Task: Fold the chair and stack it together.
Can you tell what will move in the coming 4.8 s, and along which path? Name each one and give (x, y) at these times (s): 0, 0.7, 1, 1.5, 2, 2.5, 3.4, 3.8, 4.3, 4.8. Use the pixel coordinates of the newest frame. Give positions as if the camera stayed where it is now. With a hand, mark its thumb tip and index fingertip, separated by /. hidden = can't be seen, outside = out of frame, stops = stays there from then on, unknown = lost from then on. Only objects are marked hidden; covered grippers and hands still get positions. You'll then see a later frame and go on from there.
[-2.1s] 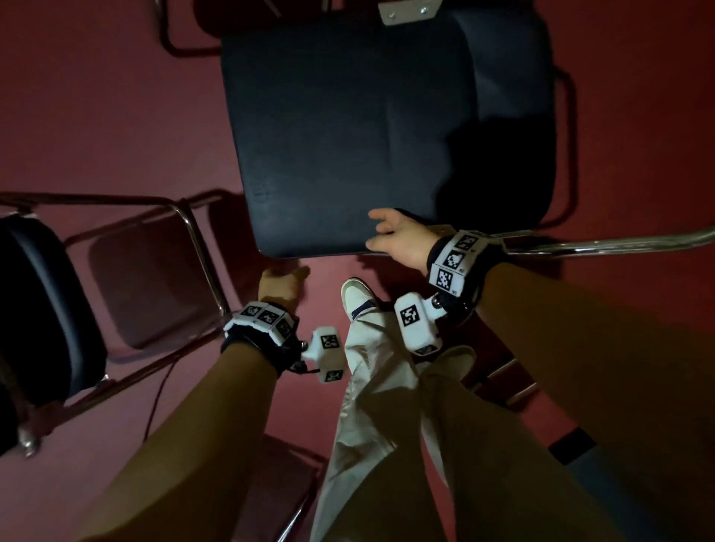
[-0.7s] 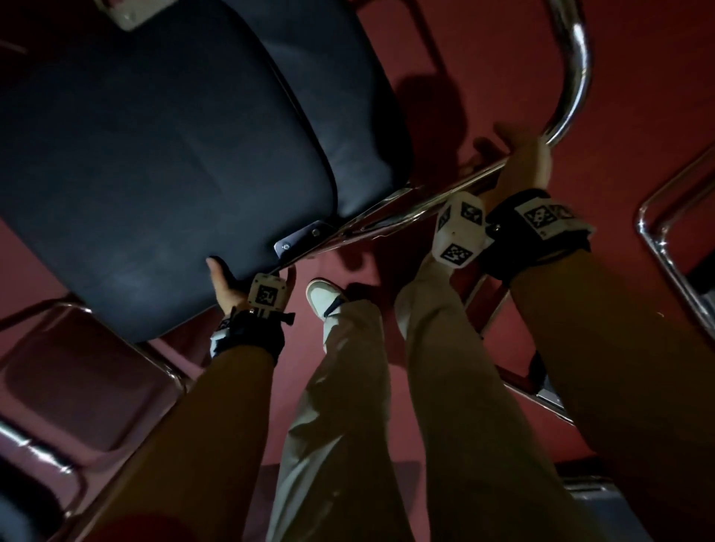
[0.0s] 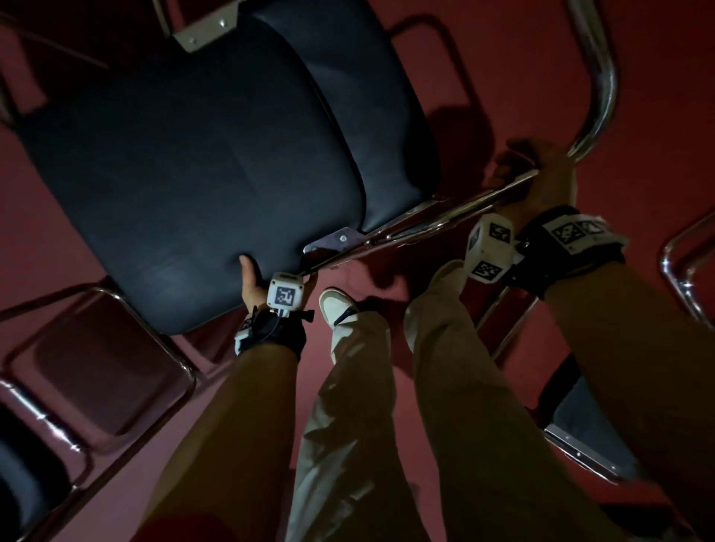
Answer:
black folding chair with chrome frame: (268, 162) (338, 33) outside outside outside outside outside outside outside hidden
left hand: (254, 245)/(276, 245) (330, 138)/(360, 155) (395, 48)/(342, 108) outside outside outside outside outside outside outside
right hand: (516, 144)/(507, 149) (615, 114)/(615, 120) (681, 92)/(698, 88) outside outside outside unknown

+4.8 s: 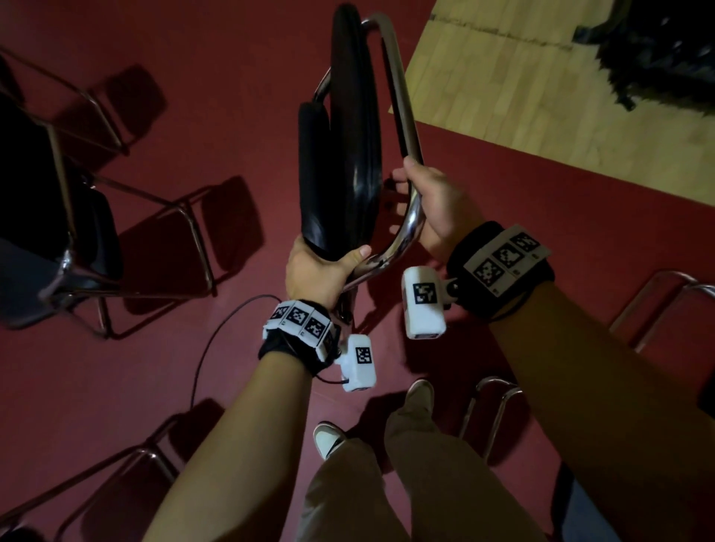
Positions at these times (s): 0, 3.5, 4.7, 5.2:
black folding chair with chrome frame: (349, 168) (469, 343) (452, 319) (455, 318)
left hand: (368, 245)/(327, 234) (413, 350)/(409, 366) (414, 342)/(422, 349) (417, 346)/(425, 354)
right hand: (399, 149)/(385, 176) (500, 398)/(493, 400) (497, 365)/(497, 365) (485, 363)/(483, 362)

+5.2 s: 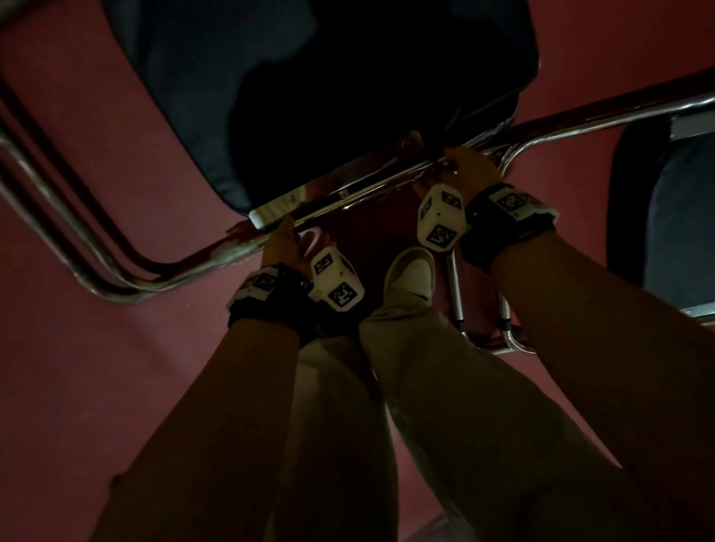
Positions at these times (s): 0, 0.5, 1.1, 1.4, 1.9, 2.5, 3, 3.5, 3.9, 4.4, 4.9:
black folding chair with chrome frame: (318, 101) outside (293, 57) stops
left hand: (294, 220)/(316, 228) (42, 259)/(100, 245) unknown
right hand: (438, 155)/(434, 157) (417, 119)/(404, 142) unknown

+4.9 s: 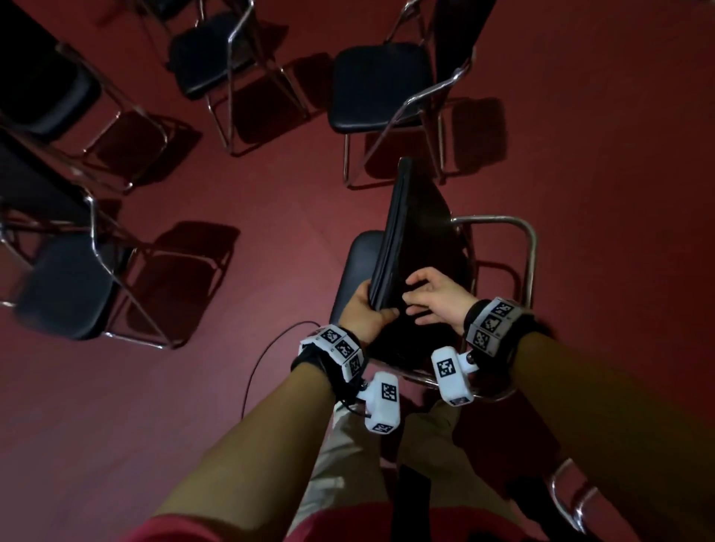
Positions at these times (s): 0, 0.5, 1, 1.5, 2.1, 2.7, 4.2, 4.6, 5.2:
black folding chair with chrome frame: (413, 279) (391, 277) (389, 286) (392, 290) (392, 291) (368, 285) (374, 295) (376, 284) (414, 260)
left hand: (396, 314)/(385, 284) (314, 295)/(303, 287) (299, 301)/(288, 296) (302, 307)/(292, 303) (306, 312)/(286, 304) (417, 354)/(411, 353) (335, 320)/(347, 329) (338, 316)/(347, 325) (397, 306)/(397, 307)
right hand: (401, 296)/(405, 284) (362, 298)/(368, 283) (354, 307)/(354, 304) (354, 316)/(351, 315) (379, 321)/(376, 316) (540, 345)/(546, 339) (477, 381)/(472, 380) (478, 374)/(473, 373) (557, 382)/(549, 379)

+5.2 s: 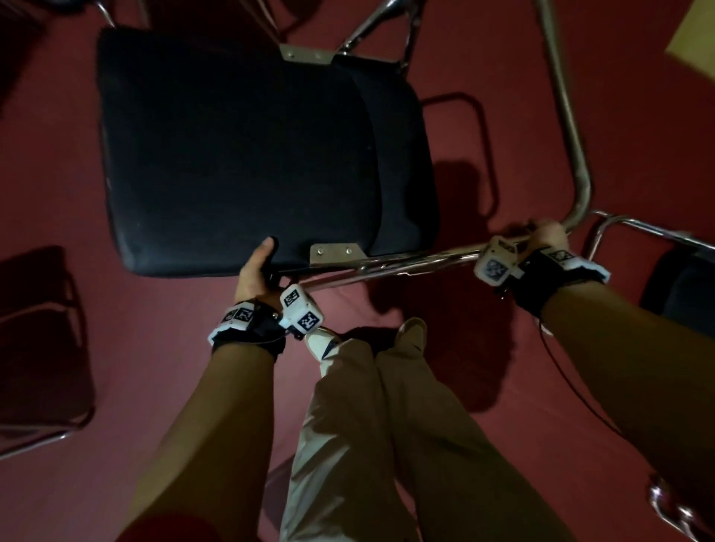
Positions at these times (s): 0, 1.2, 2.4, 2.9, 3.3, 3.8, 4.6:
black folding chair with chrome frame: (290, 162) (490, 9) outside outside outside outside outside
left hand: (281, 241)/(287, 240) (442, 89)/(373, 78) (468, 91)/(370, 32) (461, 119)/(366, 46) (555, 72)/(450, 38) (662, 92)/(520, 67) (520, 64)/(521, 144)
right hand: (532, 225)/(523, 227) (685, 188)/(680, 190) outside outside outside outside outside

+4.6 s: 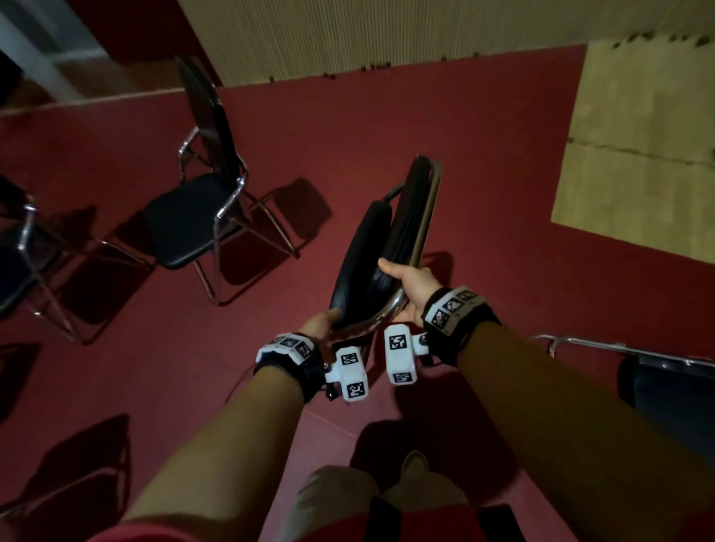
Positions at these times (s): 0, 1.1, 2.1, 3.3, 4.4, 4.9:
black folding chair with chrome frame: (385, 251) (274, 229) (334, 242) (475, 222) (460, 283) (463, 282)
left hand: (348, 310)/(358, 333) (234, 253)/(239, 271) (326, 308)/(342, 305) (543, 236)/(543, 241) (520, 272)/(517, 274) (511, 275)/(508, 278)
right hand: (370, 262)/(389, 272) (304, 140)/(330, 161) (315, 183)/(323, 183) (447, 176)/(442, 176) (457, 235)/(450, 233) (454, 242)/(449, 240)

